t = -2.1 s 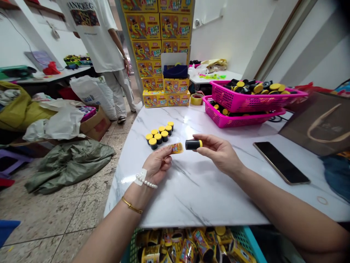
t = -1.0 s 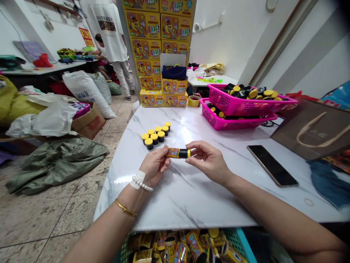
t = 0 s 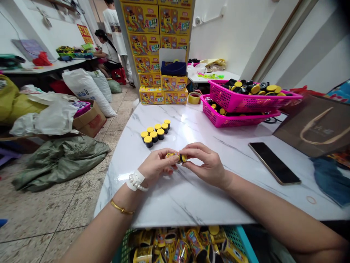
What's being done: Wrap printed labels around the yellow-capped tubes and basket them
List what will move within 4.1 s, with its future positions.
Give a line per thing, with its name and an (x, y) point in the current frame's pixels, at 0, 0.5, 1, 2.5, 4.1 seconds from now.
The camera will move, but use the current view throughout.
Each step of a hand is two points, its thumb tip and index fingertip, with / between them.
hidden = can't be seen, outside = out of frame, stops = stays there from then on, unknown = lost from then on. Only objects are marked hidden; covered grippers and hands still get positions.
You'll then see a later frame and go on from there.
black tube with yellow cap: (179, 158) (178, 159) (178, 152) (177, 165) (251, 244)
yellow printed label sleeve: (173, 156) (174, 159) (175, 151) (176, 164) (249, 242)
left hand: (180, 155)/(178, 155) (182, 158)/(182, 157) (179, 154)/(178, 148) (179, 148)/(182, 163) (166, 241)/(159, 224)
right hand: (186, 162)/(181, 153) (184, 165)/(181, 158) (180, 158)/(181, 155) (183, 165)/(183, 160) outside/(256, 251)

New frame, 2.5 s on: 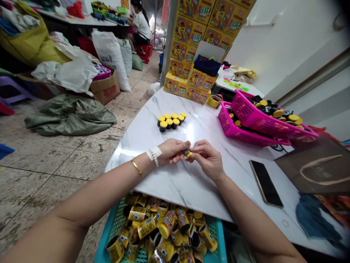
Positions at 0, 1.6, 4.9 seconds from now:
black tube with yellow cap: (186, 153) (225, 232) hidden
yellow printed label sleeve: (185, 151) (224, 230) hidden
left hand: (193, 140)/(189, 153) (161, 206)/(157, 193) (135, 203)/(135, 193)
right hand: (192, 154)/(193, 151) (229, 252)/(228, 236) (215, 175)/(209, 174)

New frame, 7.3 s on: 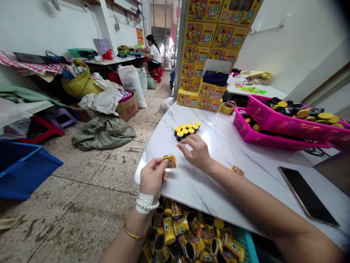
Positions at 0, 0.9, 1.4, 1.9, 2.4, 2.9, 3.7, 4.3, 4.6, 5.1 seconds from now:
black tube with yellow cap: (179, 136) (185, 140) (183, 144) (182, 148) (182, 148) (197, 141) (203, 151) (202, 150) (201, 152) (205, 153)
yellow printed label sleeve: (170, 161) (174, 146) (174, 146) (174, 148) (175, 148) (191, 141) (201, 149) (200, 149) (200, 150) (204, 151)
left hand: (169, 159)/(167, 161) (170, 146)/(171, 145) (173, 147)/(172, 145) (173, 146)/(173, 146) (173, 147)/(173, 147) (179, 143)/(177, 145) (205, 145)/(204, 150) (203, 147)/(200, 149) (206, 154)/(206, 145) (205, 145)/(202, 152)
right hand: (178, 145)/(180, 146) (185, 143)/(185, 139) (183, 147)/(185, 144) (185, 151)/(182, 146) (182, 153)/(180, 144) (196, 148)/(197, 136) (208, 154)/(205, 145) (206, 153)/(206, 147) (206, 149)/(205, 151) (208, 154)/(207, 151)

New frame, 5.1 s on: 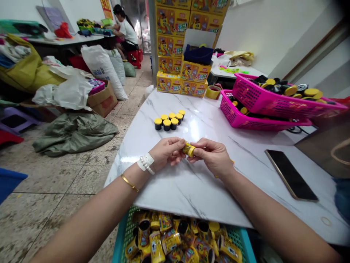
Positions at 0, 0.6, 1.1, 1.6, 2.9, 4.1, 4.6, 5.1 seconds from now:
black tube with yellow cap: (189, 150) (186, 157) hidden hidden hidden hidden hidden hidden
black tube with yellow cap: (167, 125) (167, 125) (167, 125) (167, 125) (167, 125) (172, 124) (174, 127) (172, 132)
yellow printed label sleeve: hidden hidden (218, 169) (212, 164) (193, 141) (157, 130) (163, 130) (164, 133)
left hand: (188, 141)/(186, 149) (189, 143)/(187, 159) (191, 145)/(184, 149) (193, 151)/(186, 154) (186, 140)/(186, 146) (156, 127)/(155, 129) (161, 129)/(160, 129) (162, 128)/(162, 130)
right hand: (192, 151)/(191, 147) (189, 159)/(188, 154) (217, 219)/(208, 206) (213, 159)/(211, 159) (197, 133)/(192, 146) (167, 127)/(171, 121) (178, 127)/(178, 125) (174, 133)/(179, 132)

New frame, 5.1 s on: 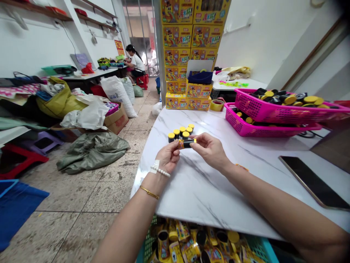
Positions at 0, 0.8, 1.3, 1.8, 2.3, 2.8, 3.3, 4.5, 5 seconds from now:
black tube with yellow cap: (189, 143) (190, 144) (189, 145) (185, 148) (196, 153) (197, 154) (196, 155) (195, 163) (218, 231)
yellow printed label sleeve: (181, 145) (182, 144) (181, 145) (181, 147) (194, 152) (195, 154) (194, 154) (193, 163) (219, 228)
left hand: (178, 140)/(178, 142) (179, 141)/(180, 142) (180, 138)/(177, 142) (194, 151)/(190, 148) (202, 155)/(198, 150) (201, 156)/(199, 151) (198, 151)/(196, 154) (196, 145)/(197, 162) (206, 157)/(199, 161)
right hand: (191, 144)/(195, 143) (190, 144)/(197, 142) (189, 150)/(193, 144) (189, 154)/(188, 147) (200, 159)/(201, 153) (200, 162)/(200, 152) (199, 162)/(201, 155) (198, 165)/(197, 161) (232, 255)/(222, 252)

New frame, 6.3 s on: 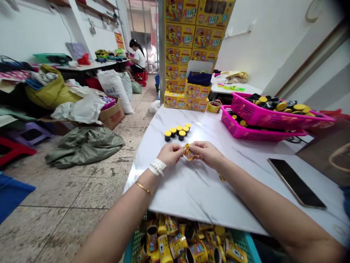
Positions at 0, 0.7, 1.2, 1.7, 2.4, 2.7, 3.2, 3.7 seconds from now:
black tube with yellow cap: (182, 135) (182, 135) (182, 135) (182, 134) (195, 151) (196, 151) (195, 144) (195, 147)
yellow printed label sleeve: (189, 152) (190, 145) (184, 143) (177, 142) (175, 140) (182, 146) (184, 145) (185, 147)
left hand: (189, 146)/(183, 154) (186, 141)/(185, 150) (188, 143)/(185, 146) (176, 142)/(174, 144) (175, 136)/(172, 141) (184, 144)/(180, 146) (182, 144)/(183, 144) (184, 143)/(183, 146)
right hand: (187, 145)/(188, 147) (194, 138)/(193, 147) (189, 142)/(187, 149) (181, 133)/(183, 133) (195, 152)/(195, 148) (195, 151)/(194, 145) (197, 144)/(197, 142) (194, 151)/(199, 146)

